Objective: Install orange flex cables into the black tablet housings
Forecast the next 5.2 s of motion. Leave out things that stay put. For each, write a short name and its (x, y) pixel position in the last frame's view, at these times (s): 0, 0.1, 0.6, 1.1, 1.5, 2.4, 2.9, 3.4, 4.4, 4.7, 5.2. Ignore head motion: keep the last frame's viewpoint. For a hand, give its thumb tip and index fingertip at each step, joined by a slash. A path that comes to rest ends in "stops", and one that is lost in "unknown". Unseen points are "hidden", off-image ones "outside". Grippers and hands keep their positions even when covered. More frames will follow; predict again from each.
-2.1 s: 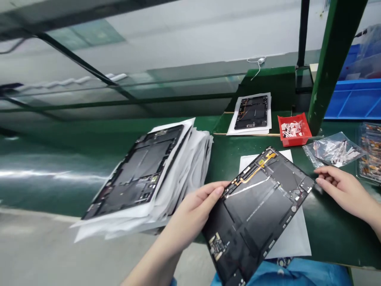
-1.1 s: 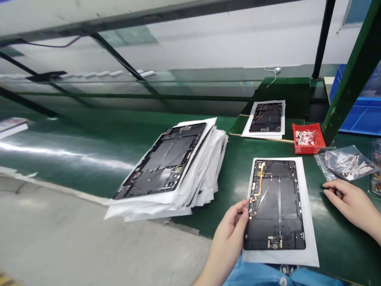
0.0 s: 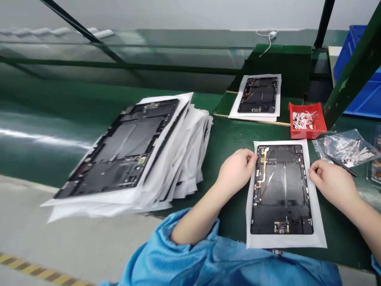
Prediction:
black tablet housing with orange flex cable: (282, 188) (282, 188) (282, 188) (282, 188) (282, 188) (282, 188) (283, 190) (282, 190) (275, 205) stops
white foam sheet: (284, 193) (284, 193) (284, 193) (284, 193) (284, 193) (284, 193) (282, 196) (282, 196) (275, 209) stops
left hand: (255, 156)/(255, 160) (256, 152)/(254, 149) (258, 142)/(258, 145) (257, 144)/(256, 146) (252, 141)/(252, 144) (258, 145)/(258, 148) (255, 170)/(255, 167) (256, 167)/(253, 153) (257, 169)/(258, 167) (255, 169)/(259, 172) (256, 169)/(259, 171)
right hand: (313, 171)/(314, 175) (314, 172)/(315, 176) (314, 173)/(317, 178) (313, 173)/(317, 178) (315, 170)/(318, 175) (311, 173)/(312, 174) (310, 172)/(310, 166) (309, 168)/(312, 159) (296, 178)/(295, 174) (273, 174)/(270, 172) (271, 171)/(270, 174)

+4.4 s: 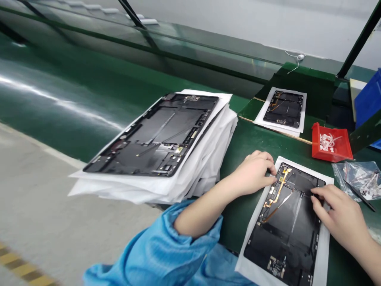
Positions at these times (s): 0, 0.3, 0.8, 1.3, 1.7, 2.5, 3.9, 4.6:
left hand: (274, 181)/(275, 178) (273, 180)/(277, 183) (273, 180)/(276, 183) (274, 179)/(277, 183) (273, 176)/(277, 179) (279, 167)/(284, 167) (276, 171)/(277, 172) (276, 172)/(278, 174)
right hand: (315, 198)/(311, 194) (290, 189)/(286, 187) (288, 185)/(286, 188) (288, 184)/(286, 187) (287, 181)/(281, 176) (286, 178)/(286, 181) (288, 176)/(279, 172) (287, 179)/(283, 180)

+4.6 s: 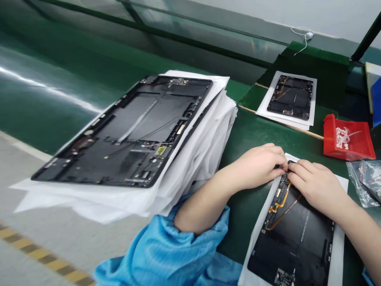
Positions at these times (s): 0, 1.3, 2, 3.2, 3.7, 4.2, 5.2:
left hand: (283, 171)/(285, 173) (284, 180)/(284, 181) (287, 184)/(284, 181) (278, 183)/(284, 170) (280, 185)/(283, 170) (278, 185)/(282, 171) (279, 183)/(284, 169)
right hand: (296, 179)/(290, 179) (293, 183)/(292, 185) (296, 186)/(296, 190) (296, 185)/(294, 189) (296, 185)/(294, 189) (295, 186)/(292, 190) (299, 188)/(297, 191)

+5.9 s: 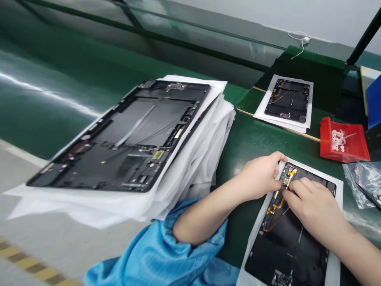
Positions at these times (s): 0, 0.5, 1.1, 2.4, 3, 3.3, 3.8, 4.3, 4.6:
left hand: (277, 186)/(286, 165) (278, 185)/(295, 162) (279, 182)/(301, 161) (281, 182)/(294, 155) (280, 186)/(287, 157) (278, 188)/(286, 160) stops
right hand: (291, 196)/(288, 198) (290, 201)/(286, 199) (281, 213)/(281, 212) (299, 187)/(296, 186) (302, 191)/(302, 194) (305, 195)/(303, 199) (304, 191)/(300, 194) (301, 193)/(296, 192) (300, 193)/(296, 192)

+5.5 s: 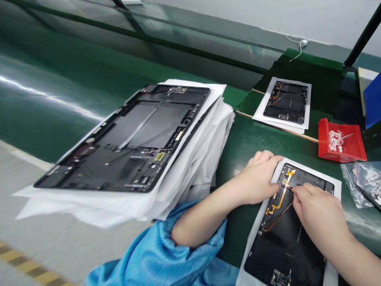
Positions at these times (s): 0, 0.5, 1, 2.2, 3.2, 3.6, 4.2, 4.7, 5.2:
left hand: (275, 185)/(284, 161) (276, 185)/(287, 161) (280, 183)/(297, 153) (284, 184)/(306, 159) (287, 187)/(306, 158) (288, 186)/(308, 158) (290, 187)/(308, 158) (289, 184)/(304, 158) (292, 170)/(295, 149)
right hand: (300, 195)/(296, 195) (301, 194)/(296, 196) (299, 193)/(295, 194) (300, 192)/(297, 197) (301, 191)/(298, 196) (302, 191)/(299, 196) (301, 185)/(298, 190) (303, 186)/(299, 187) (309, 203)/(306, 205)

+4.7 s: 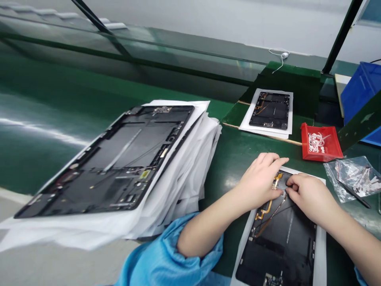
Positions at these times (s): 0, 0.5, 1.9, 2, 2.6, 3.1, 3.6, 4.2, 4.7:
left hand: (278, 189)/(289, 162) (279, 175)/(280, 154) (262, 197)/(275, 167) (262, 198)/(275, 167) (262, 214)/(277, 169) (256, 211)/(275, 169) (254, 227)/(272, 181) (252, 226)/(270, 184) (252, 224)/(267, 183)
right hand: (291, 188)/(288, 190) (297, 204)/(295, 206) (277, 192)/(277, 197) (277, 192)/(277, 196) (276, 192)/(276, 197) (276, 191)/(276, 196) (276, 191)/(276, 195) (273, 191)/(273, 196) (274, 190)/(273, 195)

